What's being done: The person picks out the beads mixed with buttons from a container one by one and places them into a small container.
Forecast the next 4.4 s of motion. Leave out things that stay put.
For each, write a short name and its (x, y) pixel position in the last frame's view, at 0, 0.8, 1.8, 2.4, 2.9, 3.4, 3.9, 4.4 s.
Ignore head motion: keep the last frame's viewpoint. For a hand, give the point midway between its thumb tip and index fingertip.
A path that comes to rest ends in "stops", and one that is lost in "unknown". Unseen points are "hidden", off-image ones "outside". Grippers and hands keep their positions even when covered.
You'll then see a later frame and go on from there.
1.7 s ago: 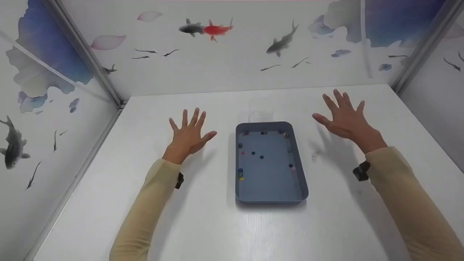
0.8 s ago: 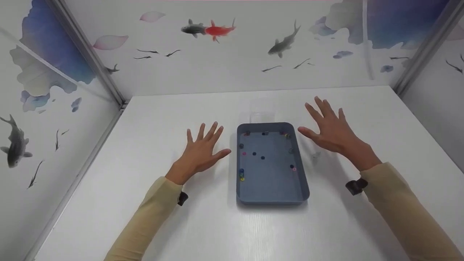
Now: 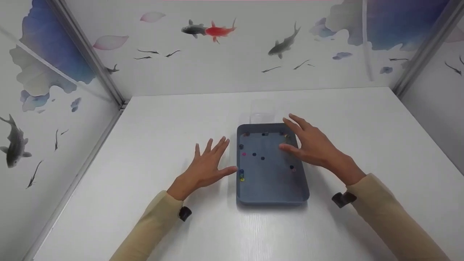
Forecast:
left hand: (237, 155) (242, 164) (244, 169) stops
right hand: (285, 135) (267, 149) (253, 164) (250, 173) (250, 175) stops

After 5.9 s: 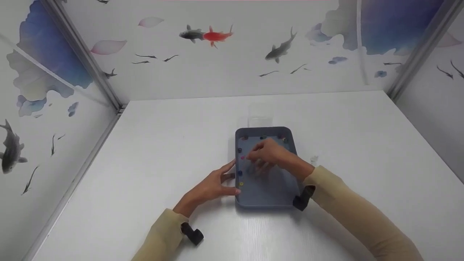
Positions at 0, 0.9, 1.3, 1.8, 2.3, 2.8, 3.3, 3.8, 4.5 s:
green bead: (247, 157) (254, 133) (258, 125) (259, 119) (263, 115) (265, 114) (268, 115) (262, 126) hidden
right hand: (251, 158) (258, 134) (261, 126) (263, 122) (267, 116) (269, 115) (272, 116) (271, 116) (271, 123)

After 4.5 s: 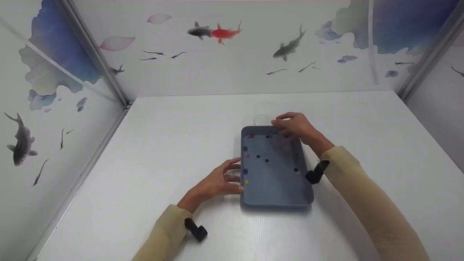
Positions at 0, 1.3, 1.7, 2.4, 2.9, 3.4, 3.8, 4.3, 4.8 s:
right hand: (278, 122) (266, 145) (260, 153) (254, 165) (253, 168) (251, 170) (250, 170) (249, 173) (252, 167)

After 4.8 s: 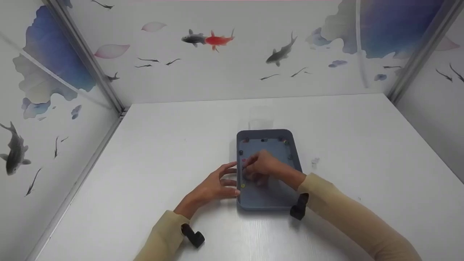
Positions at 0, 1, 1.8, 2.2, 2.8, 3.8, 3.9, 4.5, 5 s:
blue bead: (244, 169) (252, 145) (257, 130) (260, 124) (264, 116) (268, 115) (268, 115) (253, 121) (253, 121)
right hand: (248, 171) (256, 145) (261, 131) (263, 124) (268, 118) (272, 116) (272, 117) (268, 117) (265, 119)

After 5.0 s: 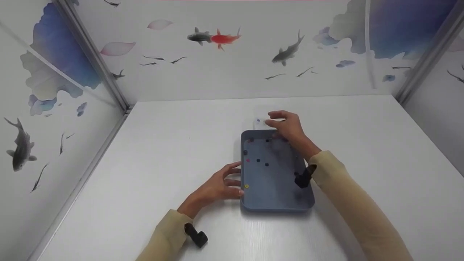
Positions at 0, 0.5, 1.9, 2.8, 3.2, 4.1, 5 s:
right hand: (270, 119) (266, 127) (253, 142) (251, 149) (251, 150) stops

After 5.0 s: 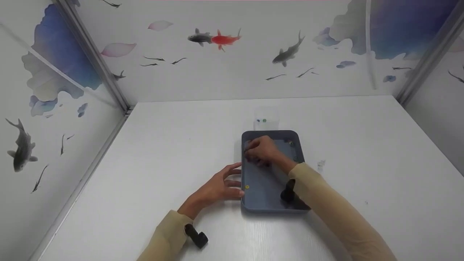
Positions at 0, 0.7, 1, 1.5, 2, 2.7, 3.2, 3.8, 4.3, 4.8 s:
dark green bead: (246, 153) (248, 148) (250, 143) (255, 135) (260, 127) (266, 119) (270, 117) (271, 118) (261, 129) (261, 129)
right hand: (249, 153) (253, 148) (254, 146) (258, 137) (264, 128) (271, 119) stops

